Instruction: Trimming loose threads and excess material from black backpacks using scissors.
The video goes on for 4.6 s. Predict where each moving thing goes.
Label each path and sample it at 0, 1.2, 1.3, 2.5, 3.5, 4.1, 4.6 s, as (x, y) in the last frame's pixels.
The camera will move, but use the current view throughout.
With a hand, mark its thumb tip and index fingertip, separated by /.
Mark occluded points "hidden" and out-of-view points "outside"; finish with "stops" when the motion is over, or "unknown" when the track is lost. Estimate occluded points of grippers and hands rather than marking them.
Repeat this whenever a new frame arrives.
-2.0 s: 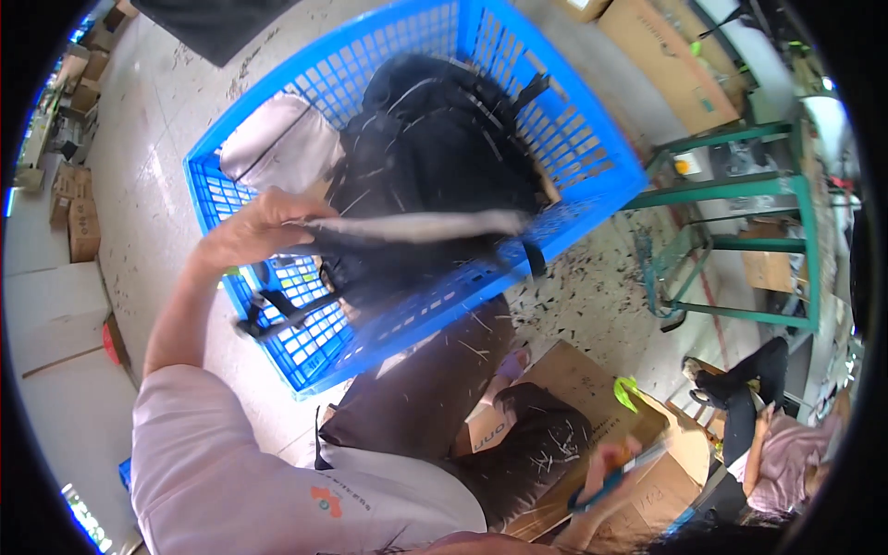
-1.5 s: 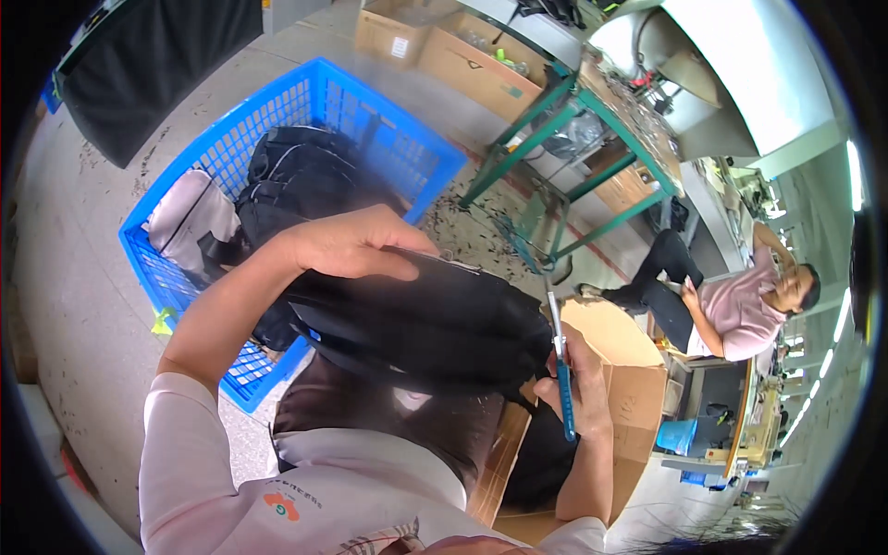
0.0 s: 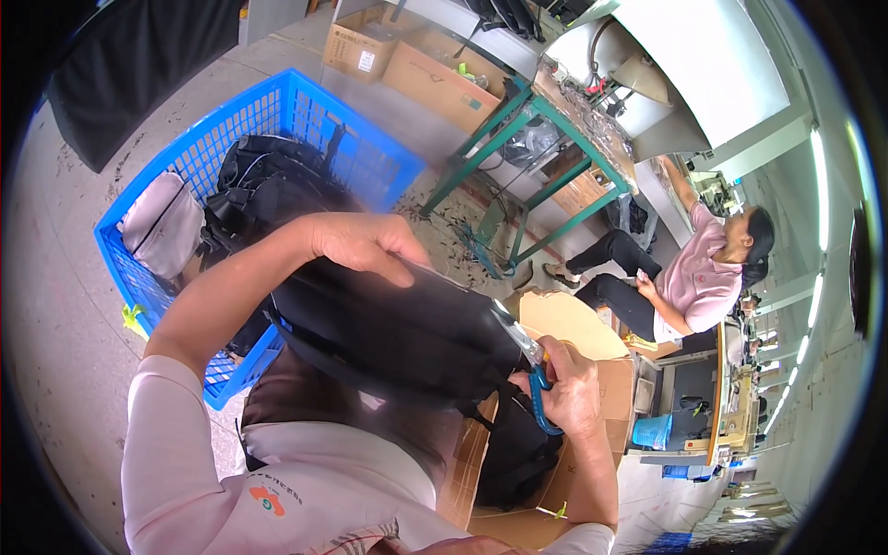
black backpack panel with strap: (395, 330) (413, 373) (417, 378) (412, 359) (395, 354) (391, 357) (439, 349)
blue and yellow handled scissors: (531, 358) (543, 369) (550, 375) (542, 398) (520, 378) (499, 360) (542, 337)
left hand: (401, 291)/(426, 285) (449, 339)/(469, 339) (450, 345)/(467, 344) (362, 257)/(367, 233) (360, 263)/(361, 243) (378, 288)/(385, 246) (457, 314)/(511, 249)
right hand: (514, 380)/(543, 343) (509, 393)/(525, 351) (509, 395)/(523, 353) (526, 425)/(548, 390) (502, 403)/(524, 365) (481, 386)/(496, 344) (519, 346)/(521, 296)

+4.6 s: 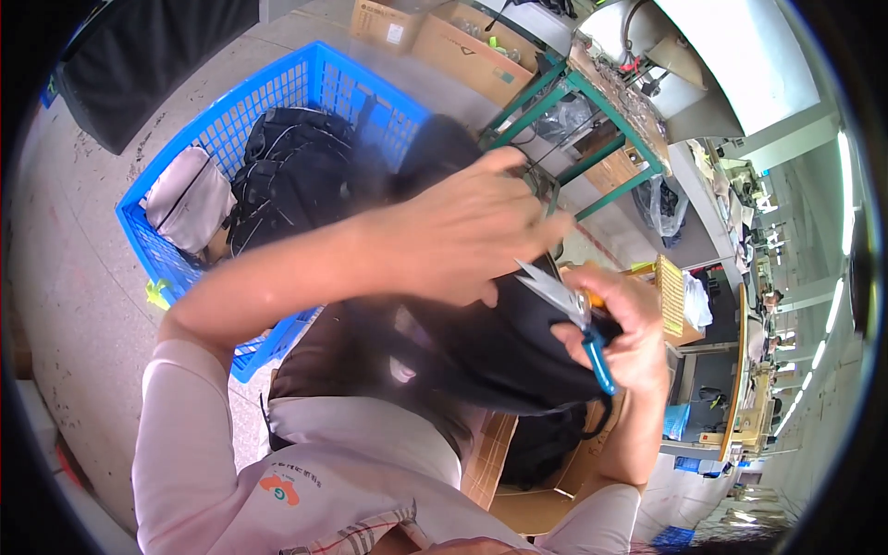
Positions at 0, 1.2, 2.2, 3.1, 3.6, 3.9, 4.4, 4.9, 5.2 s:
black backpack panel with strap: (479, 326) (424, 287) (415, 307) (395, 334) (405, 311) (400, 310) (394, 310) stops
blue and yellow handled scissors: (583, 316) (536, 307) (542, 385) (536, 361) (493, 417) (549, 387) (548, 380) (553, 380) (546, 375)
left hand: (497, 290)/(555, 225) (423, 208)/(425, 189) (328, 196)/(329, 186) (322, 202)/(320, 193) (318, 186)/(319, 176) (305, 192)/(310, 180) (297, 192)/(304, 180) (299, 197)/(309, 181) (295, 207)/(305, 192)
right hand: (559, 324)/(565, 274) (517, 313)/(544, 286) (521, 410)/(544, 374) (529, 398)/(505, 351) (493, 423)/(508, 400) (525, 407)/(561, 372) (531, 403)/(551, 370) (532, 414)/(552, 371) (531, 408)/(549, 363)

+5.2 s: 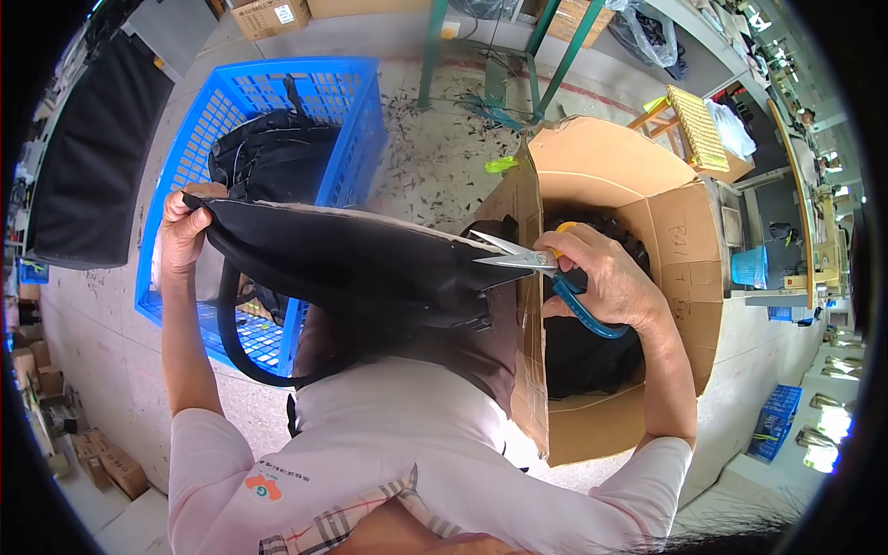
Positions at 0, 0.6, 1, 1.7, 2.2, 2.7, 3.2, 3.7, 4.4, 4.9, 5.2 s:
black backpack panel with strap: (354, 264) (347, 257) (345, 255) (339, 253) (338, 252) (336, 249) (334, 254) (327, 253) (323, 254) stops
blue and yellow handled scissors: (549, 264) (528, 278) (518, 253) (503, 236) (507, 239) (500, 242) (487, 231) (472, 236) (450, 209) (443, 202) (434, 188)
left hand: (206, 221)/(214, 202) (207, 209)/(213, 192) (206, 215)/(214, 198) (209, 217)/(216, 202) (210, 220)/(217, 206) (212, 221)/(216, 206) (212, 227)/(218, 210) (211, 227)/(216, 211) (209, 236)/(218, 221) stops
right hand: (548, 311)/(546, 248) (523, 315)/(536, 269) (518, 299)/(525, 236) (503, 281)/(517, 232) (512, 283)/(516, 220) (492, 282)/(510, 240) (489, 277)/(497, 216) (465, 271)/(488, 233) (454, 249)/(460, 191) (446, 241)/(455, 194) (444, 235)/(442, 173)

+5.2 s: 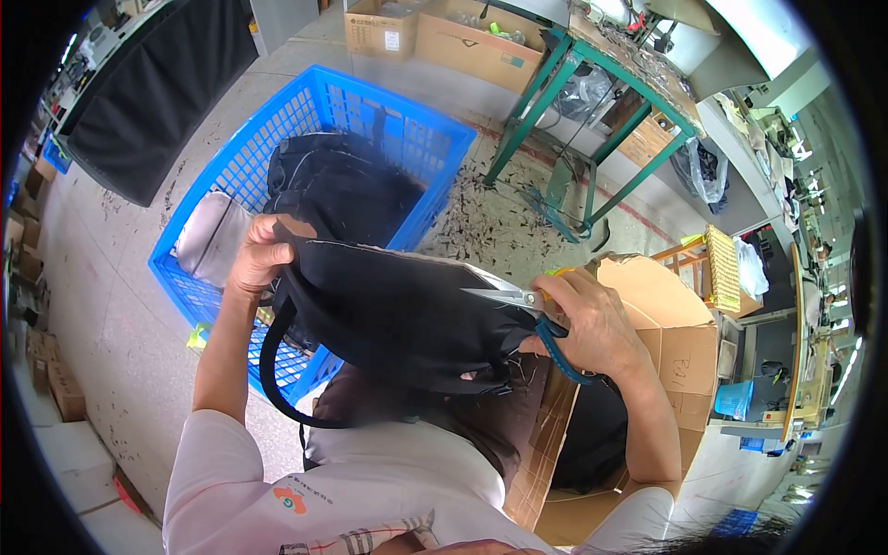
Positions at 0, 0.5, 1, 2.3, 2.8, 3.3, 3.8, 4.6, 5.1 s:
black backpack panel with strap: (402, 319) (400, 322) (402, 324) (391, 328) stops
blue and yellow handled scissors: (533, 302) (526, 295) (526, 303) (504, 291) (495, 294) (489, 285) (478, 285) (485, 283) (472, 279)
left hand: (293, 256)/(300, 247) (294, 260)/(300, 251) (295, 260)/(303, 247) (304, 264)/(314, 253) (311, 264)/(319, 256) (317, 265)/(327, 254) (325, 267)/(332, 252) (318, 267)/(330, 249) (324, 271)/(331, 254)
right hand: (526, 343)/(544, 293) (520, 340)/(533, 285) (517, 345)/(538, 299) (502, 335)/(517, 284) (491, 332)/(504, 284) (487, 328)/(500, 275) (474, 329)/(492, 278) (481, 324)/(497, 272) (471, 322)/(483, 269)

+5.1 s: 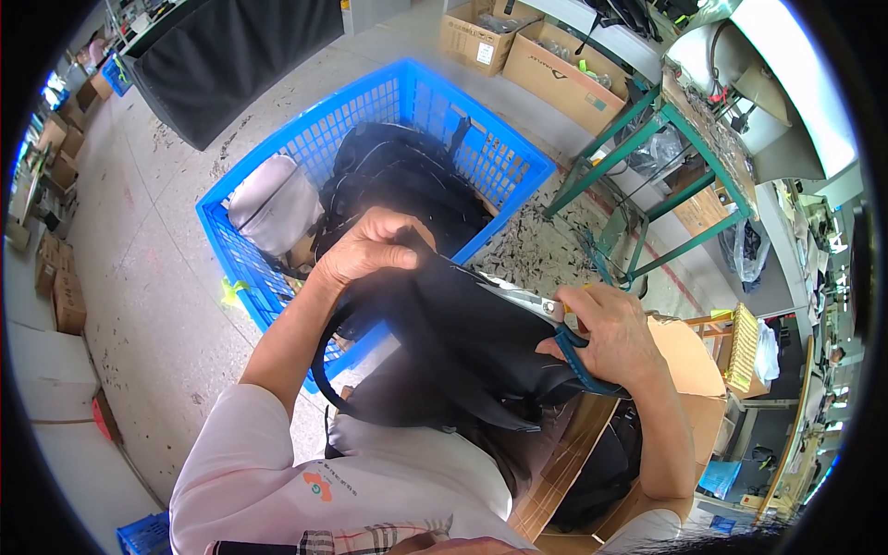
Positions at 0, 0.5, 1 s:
black backpack panel with strap: (465, 340) (482, 326) (524, 360)
blue and yellow handled scissors: (555, 312) (585, 307) (613, 395)
left hand: (417, 270)/(426, 256) (444, 258)/(447, 245) (566, 297)/(584, 280)
right hand: (543, 351)/(567, 306) (554, 339)/(574, 302) (577, 407)/(606, 371)

